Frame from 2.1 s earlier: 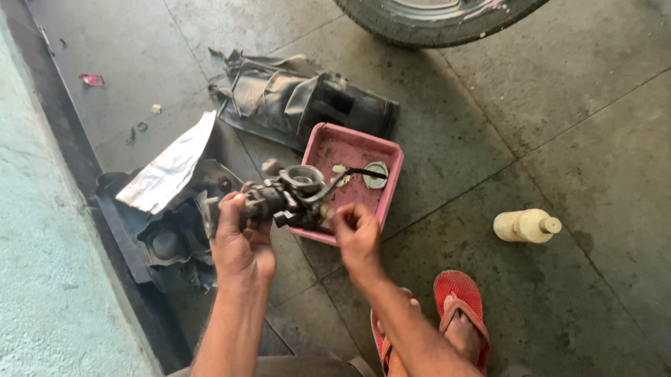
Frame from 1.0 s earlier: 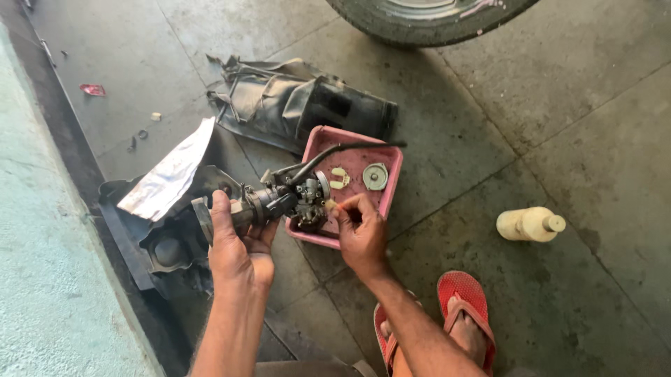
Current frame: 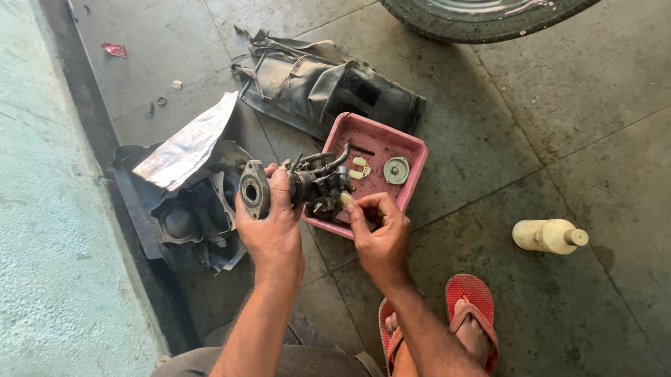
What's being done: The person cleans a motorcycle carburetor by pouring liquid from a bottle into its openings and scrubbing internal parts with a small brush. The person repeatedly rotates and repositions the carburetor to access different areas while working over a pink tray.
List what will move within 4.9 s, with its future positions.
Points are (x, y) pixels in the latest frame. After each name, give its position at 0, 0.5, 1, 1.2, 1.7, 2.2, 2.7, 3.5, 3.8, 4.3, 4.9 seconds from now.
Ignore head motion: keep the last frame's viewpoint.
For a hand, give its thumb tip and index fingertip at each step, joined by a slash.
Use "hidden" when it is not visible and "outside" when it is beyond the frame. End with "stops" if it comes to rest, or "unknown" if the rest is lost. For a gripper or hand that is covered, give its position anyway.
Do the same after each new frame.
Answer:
metal carburetor with black hose: (306, 186) (305, 190) (307, 183) (307, 184) (303, 180) (330, 180) (344, 180) (340, 167) (348, 164) (345, 164) (345, 173)
cream plastic squeeze bottle: (547, 236) (547, 236) (547, 236) (547, 236) (547, 236) (547, 236) (544, 233) (409, 130) (404, 137) (407, 155) (404, 158)
cream and black toothbrush: (348, 200) (357, 195) (415, 232) (412, 232) (390, 230) (367, 215) (395, 231) stops
left hand: (278, 175)/(273, 171) (273, 173)/(269, 175) (259, 172)/(265, 178) (261, 174)/(265, 178) (257, 177)/(261, 181) (261, 176)/(281, 179) (286, 172)/(288, 172) (311, 157)/(306, 159) (310, 154)/(309, 158) (301, 152)/(308, 156) (299, 163)/(290, 157)
right hand: (350, 205)/(355, 211) (363, 197)/(365, 199) (372, 216)/(372, 218) (376, 205)/(380, 206) (349, 208)/(358, 212) (374, 218)/(382, 211) (547, 248)/(544, 221) (437, 136)/(471, 89) (430, 142)/(493, 94) (429, 162)/(497, 108) (424, 166)/(489, 116)

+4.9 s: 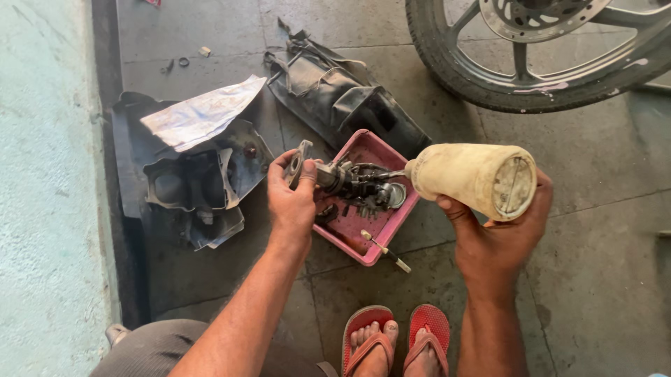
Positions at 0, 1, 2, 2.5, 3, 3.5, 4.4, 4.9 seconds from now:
metal carburetor with black hose: (349, 184) (347, 182) (331, 180) (321, 186) (317, 182) (319, 174) (338, 177) (342, 177)
cream plastic squeeze bottle: (472, 178) (458, 184) (483, 176) (498, 181) (506, 183) (491, 182) (475, 175) (477, 173)
left hand: (311, 163)/(301, 155) (316, 169)/(307, 158) (289, 165)/(288, 126) (262, 156)/(265, 114) (256, 153)/(259, 112) (261, 149)/(258, 115) (300, 154)/(288, 148) (298, 153)/(287, 147)
right hand: (441, 195)/(504, 169) (425, 198)/(488, 176) (414, 198)/(465, 170) (409, 197)/(449, 167) (408, 198)/(449, 168) (417, 206)/(462, 169) (447, 196)/(491, 167) (445, 194)/(492, 166)

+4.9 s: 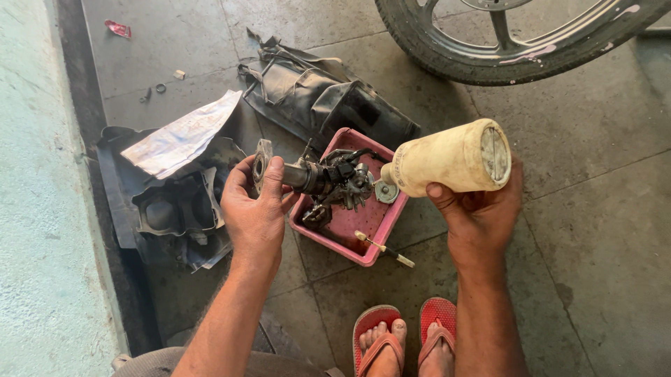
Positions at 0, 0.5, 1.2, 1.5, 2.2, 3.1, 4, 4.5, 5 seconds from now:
cream plastic squeeze bottle: (451, 160) (445, 161) (443, 160) (450, 157) (442, 166) (442, 166) (414, 181) (436, 169) (457, 159)
left hand: (276, 163)/(268, 157) (274, 162)/(266, 158) (276, 161)/(267, 155) (282, 159)/(271, 148) (284, 172)/(278, 181) (292, 175)/(298, 184) (287, 172)/(295, 185) (281, 174)/(293, 185) (316, 192)/(306, 177)
right hand: (431, 184)/(477, 148) (427, 185)/(473, 145) (425, 184)/(468, 146) (433, 181)/(478, 143) (420, 193)/(475, 154) (424, 194)/(479, 154) (396, 202)/(448, 164) (419, 194)/(469, 155) (466, 171)/(471, 154)

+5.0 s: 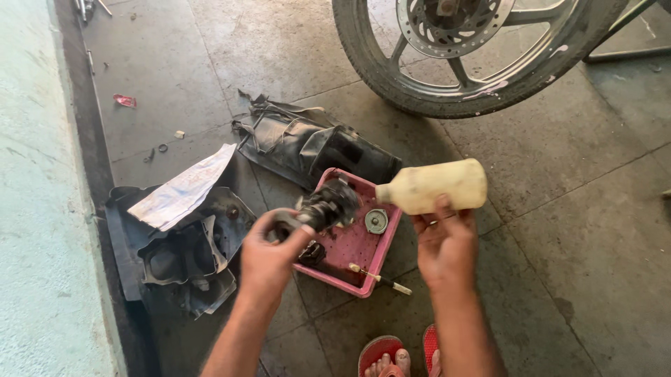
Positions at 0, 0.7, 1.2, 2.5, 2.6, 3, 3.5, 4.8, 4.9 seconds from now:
metal carburetor with black hose: (320, 209) (346, 244) (359, 234) (336, 242) (337, 236) (338, 232) (329, 231) (359, 229) (359, 233)
cream plastic squeeze bottle: (435, 186) (379, 220) (379, 229) (385, 218) (392, 212) (411, 199) (423, 187) (450, 254) (450, 254)
left hand: (309, 230)/(299, 216) (362, 249)/(346, 228) (366, 249)/(353, 238) (315, 216)/(302, 205) (306, 214)/(291, 206) (295, 213)/(283, 202) (294, 214)/(285, 197) (372, 287)/(360, 229) (380, 297)/(374, 242)
right hand: (443, 197)/(448, 180) (392, 242)/(432, 185) (390, 247)/(440, 189) (397, 234)/(438, 185) (400, 231)/(444, 186) (409, 221)/(457, 179) (427, 196)/(457, 172) (379, 245)/(358, 277) (377, 256)/(357, 276)

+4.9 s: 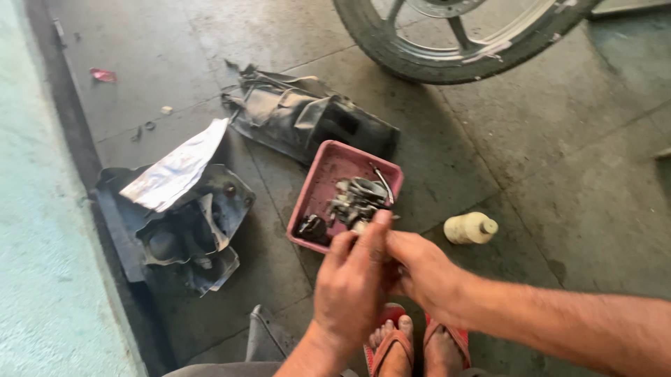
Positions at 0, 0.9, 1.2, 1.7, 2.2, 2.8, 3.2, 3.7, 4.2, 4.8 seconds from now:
metal carburetor with black hose: (361, 205) (368, 200) (382, 208) (413, 221) (413, 224) (413, 227) (408, 195) (468, 181) (438, 198) (427, 212)
left hand: (383, 267)/(377, 214) (314, 273)/(311, 227) (321, 268)/(311, 230) (369, 250)/(357, 211) (368, 258)/(356, 216) (366, 263)/(350, 223) (347, 235)/(346, 205) (343, 257)/(345, 249) (377, 249)/(360, 190) (371, 247)/(366, 190)
right hand: (379, 228)/(360, 248) (412, 228)/(402, 211) (430, 231)/(418, 214) (490, 245)/(473, 217) (489, 247)/(462, 212) (467, 253)/(457, 214) (460, 216)/(445, 210) (543, 186)/(523, 214) (517, 200)/(479, 223) (494, 228)/(456, 227)

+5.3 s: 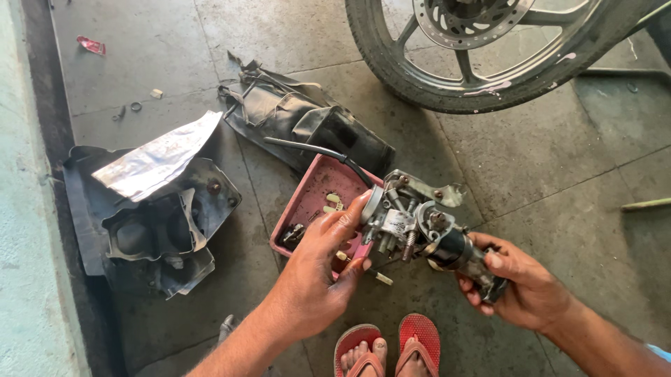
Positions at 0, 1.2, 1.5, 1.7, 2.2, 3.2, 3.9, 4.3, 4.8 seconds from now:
metal carburetor with black hose: (421, 230) (403, 209) (400, 212) (398, 212) (411, 222) (417, 217) (404, 230) (415, 247) (417, 246)
left hand: (360, 269)/(363, 192) (329, 246)/(330, 160) (330, 237)/(318, 167) (333, 233)/(315, 176) (345, 211)/(355, 206) (369, 222)/(360, 217) (345, 204)/(362, 229) (362, 221)/(370, 251) (373, 237)/(373, 237)
right hand: (495, 256)/(457, 248) (463, 268)/(475, 227) (455, 265)/(459, 228) (456, 261)/(459, 229) (486, 227)/(457, 240) (486, 203)/(453, 208) (508, 202)/(453, 227) (514, 224)/(456, 258) (503, 235)/(466, 248)

